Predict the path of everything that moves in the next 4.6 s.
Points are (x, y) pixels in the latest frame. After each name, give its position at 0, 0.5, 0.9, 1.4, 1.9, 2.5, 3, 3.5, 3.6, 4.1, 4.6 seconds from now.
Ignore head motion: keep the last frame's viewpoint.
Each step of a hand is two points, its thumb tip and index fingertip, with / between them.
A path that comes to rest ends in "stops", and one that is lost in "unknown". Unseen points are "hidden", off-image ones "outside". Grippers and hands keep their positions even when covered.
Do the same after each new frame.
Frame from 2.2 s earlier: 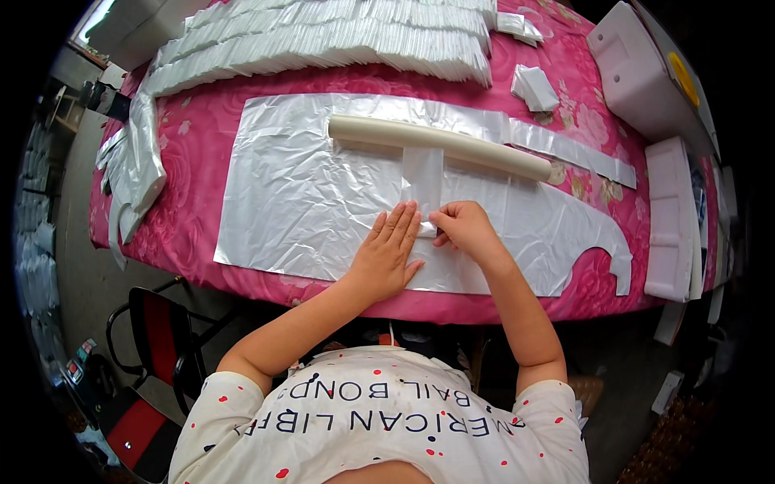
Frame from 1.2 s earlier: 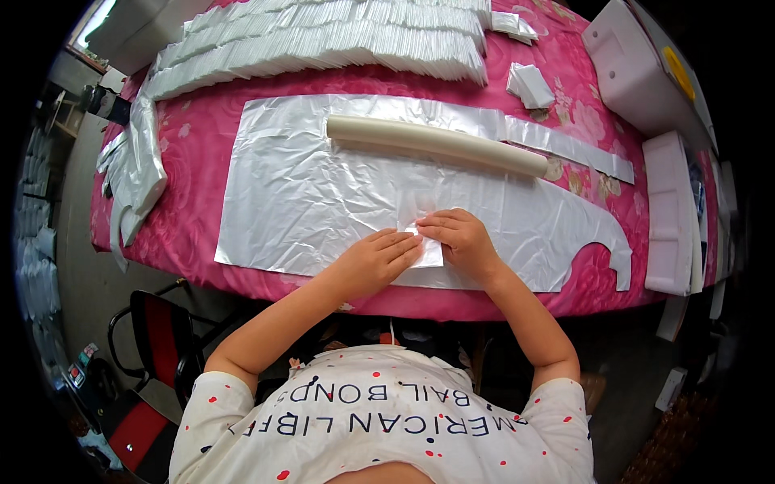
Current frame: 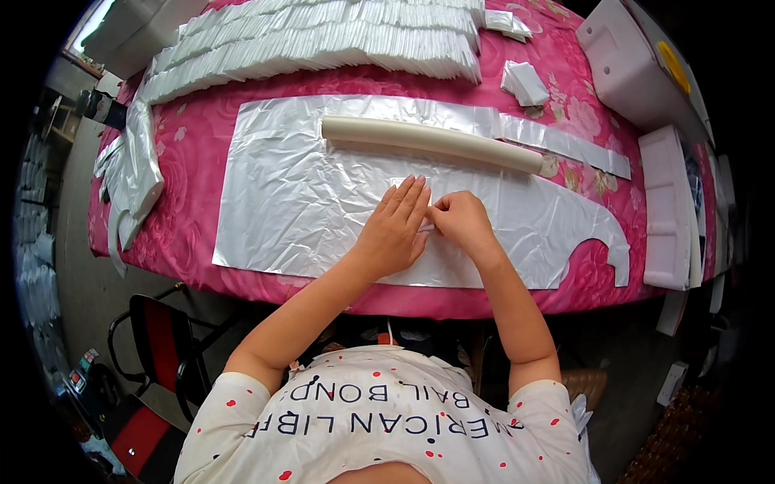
cream plastic tube: (434, 139) (434, 139) (434, 139) (434, 139) (434, 139) (440, 143) (442, 204) (455, 220) (455, 220) (469, 220) (469, 222)
white plastic apron: (424, 207) (417, 205) (405, 198) (358, 300) (533, 91) (531, 84) stops
white plastic apron: (366, 191) (366, 191) (366, 191) (366, 191) (366, 191) (366, 191) (366, 191) (418, 189) (413, 188) (419, 189) (405, 188)
left hand: (425, 237)/(426, 189) (435, 247)/(409, 181) (350, 307)/(358, 301) (348, 310)/(349, 298) (375, 289)/(379, 273) (390, 279)/(400, 262) (434, 265)/(429, 215) (469, 262)/(465, 207) (469, 262)/(465, 208) (476, 265)/(475, 211) (482, 265)/(480, 212)
right hand: (427, 210)/(432, 219) (433, 229)/(446, 215) (365, 224)/(379, 176) (364, 299)/(362, 284) (542, 93)/(547, 91) (502, 187)/(503, 150) (471, 283)/(480, 259) (552, 234)/(566, 209) (582, 234)/(597, 220) (538, 235)/(547, 211) (609, 243)/(613, 242)

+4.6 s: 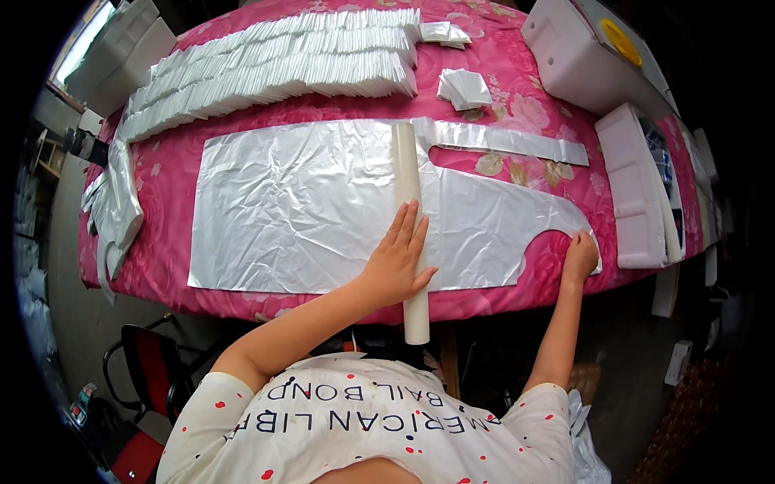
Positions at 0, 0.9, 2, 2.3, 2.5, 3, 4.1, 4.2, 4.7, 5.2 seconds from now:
cream plastic tube: (411, 227) (419, 233) (416, 236) (416, 235) (416, 235) (416, 235) (307, 221) (295, 221) (246, 238) (222, 230)
white plastic apron: (354, 203) (340, 210) (342, 202) (342, 203) (337, 204) (331, 202) (309, 210) (304, 211) (262, 206) (231, 203)
left hand: (432, 269)/(425, 217) (253, 208)/(255, 196) (400, 243)/(401, 205) (400, 245)/(401, 207) (400, 247)/(402, 209) (404, 247)/(406, 206) (214, 214)/(232, 206) (204, 227)/(221, 218) (232, 300)/(223, 280) (253, 313)/(235, 289)
right hand: (576, 234)/(580, 232) (415, 310)/(439, 302) (409, 217)/(429, 239) (433, 133)/(418, 142) (489, 100)/(479, 85) (244, 235)/(247, 205) (258, 337)/(240, 311) (259, 323)/(241, 300) (243, 255)/(224, 228) (211, 222)/(236, 181)

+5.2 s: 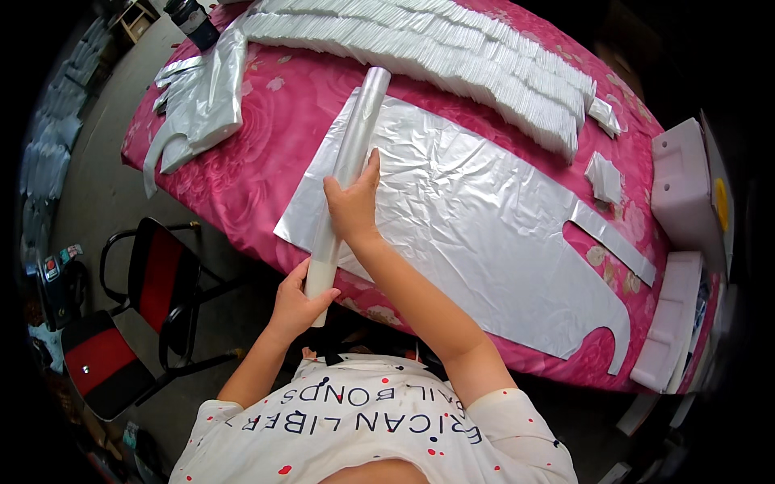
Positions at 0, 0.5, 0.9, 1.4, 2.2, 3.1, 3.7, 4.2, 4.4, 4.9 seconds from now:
cream plastic tube: (341, 194) (444, 181) (471, 195) (468, 230) (418, 292) (362, 312) (473, 272) (480, 270) (480, 270) (544, 254)
white plastic apron: (349, 163) (467, 146) (498, 162) (496, 200) (464, 272) (529, 261) (478, 248) (495, 241) (492, 245) (475, 263)
left hand: (337, 292)/(323, 258) (393, 270)/(396, 258) (426, 272)/(422, 258) (432, 290)/(433, 273) (384, 327)/(382, 327) (319, 348)/(329, 330) (448, 278)/(469, 257) (434, 337)/(463, 294) (439, 348)/(463, 302) (444, 355)/(467, 310)
right hand: (331, 177)/(375, 149) (416, 188)/(428, 163) (445, 210)/(455, 186) (457, 220)/(463, 205) (545, 231)/(538, 227) (596, 243)/(592, 244) (540, 212)/(539, 216) (538, 212)/(536, 215) (542, 222)/(554, 205) (543, 279)/(556, 252)

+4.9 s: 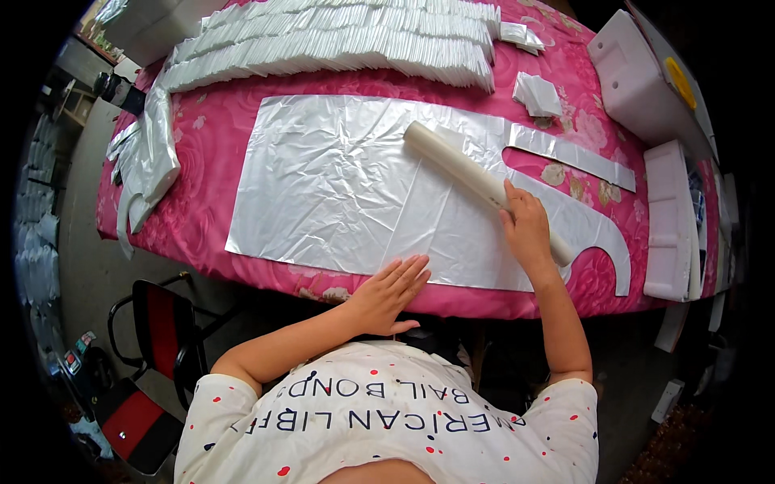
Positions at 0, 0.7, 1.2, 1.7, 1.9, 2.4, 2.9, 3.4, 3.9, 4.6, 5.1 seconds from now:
cream plastic tube: (490, 190) (437, 185) (442, 140) stops
white plastic apron: (420, 221) (416, 221) (415, 225) (413, 260) (412, 266) (420, 196) (421, 193) (421, 194) (415, 256) (404, 218) (406, 217)
left hand: (419, 322)/(427, 270) (410, 307)/(429, 281) (394, 317)/(414, 298) (393, 292)/(412, 259) (393, 277)/(408, 248) (421, 267)/(419, 215) (420, 260)/(414, 212) (405, 230)/(414, 204) (393, 275)/(410, 252) (396, 232)/(369, 195) (403, 234)/(385, 183)
right hand: (501, 216)/(504, 184) (458, 197)/(445, 168) (441, 239)/(416, 219) (430, 263)/(418, 248) (435, 257)/(425, 244) (430, 214)/(436, 229) (431, 234)/(440, 212) (440, 215)/(424, 197) (432, 262)/(419, 248) (422, 220)/(428, 227) (421, 220)/(428, 228)

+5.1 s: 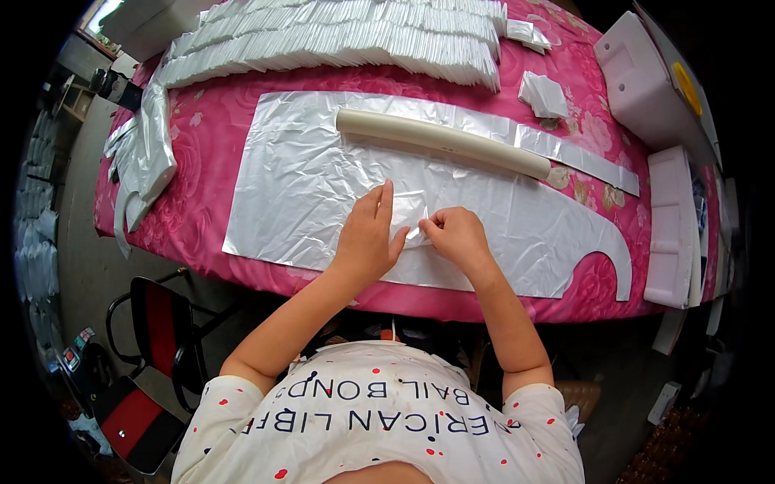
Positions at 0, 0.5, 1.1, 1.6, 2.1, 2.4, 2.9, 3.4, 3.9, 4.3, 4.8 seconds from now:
cream plastic tube: (446, 139) (446, 139) (446, 139) (446, 139) (446, 139) (446, 139) (446, 139) (457, 202) (473, 214) (485, 223) (487, 227)
white plastic apron: (408, 218) (414, 220) (405, 220) (331, 292) (399, 277) (550, 92) (559, 104) stops
white plastic apron: (367, 185) (367, 185) (367, 185) (367, 185) (367, 185) (367, 185) (367, 185) (367, 185) (367, 185) (437, 188) (440, 192)
left hand: (404, 235)/(387, 184) (431, 260)/(410, 195) (380, 258)/(370, 221) (339, 311)/(346, 311) (372, 296)/(377, 285) (379, 271)/(384, 250) (388, 274)/(396, 249) (421, 271)/(426, 227) (479, 272)/(481, 209) (492, 283)/(499, 231) (501, 254)/(495, 226)
right hand: (423, 222)/(430, 230) (419, 232)/(431, 234) (402, 235)/(408, 213) (320, 306)/(321, 266) (421, 270)/(423, 261) (555, 104)/(559, 97) (509, 144)/(512, 123) (471, 270)/(487, 243) (523, 249)/(538, 219) (609, 253)/(619, 246) (509, 260)/(520, 250)

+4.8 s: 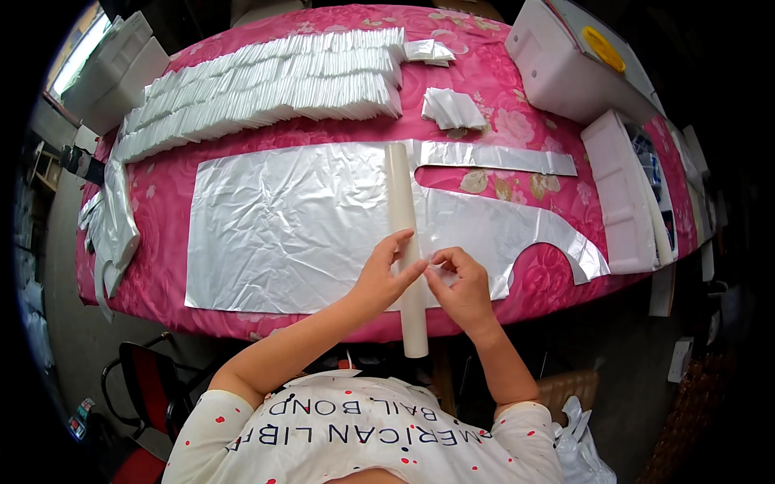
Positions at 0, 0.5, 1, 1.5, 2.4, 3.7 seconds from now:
white plastic apron: (345, 224) (327, 230) (326, 226) (336, 221) (355, 173) (310, 227)
left hand: (424, 269)/(417, 245) (234, 230)/(235, 215) (393, 264)/(394, 229) (393, 270)/(390, 232) (395, 272)/(394, 234) (256, 263)/(246, 255)
right hand: (433, 274)/(442, 262) (403, 335)/(431, 323) (407, 341)/(426, 343) (408, 195)/(409, 220) (351, 139)/(343, 129) (308, 282)/(303, 263)

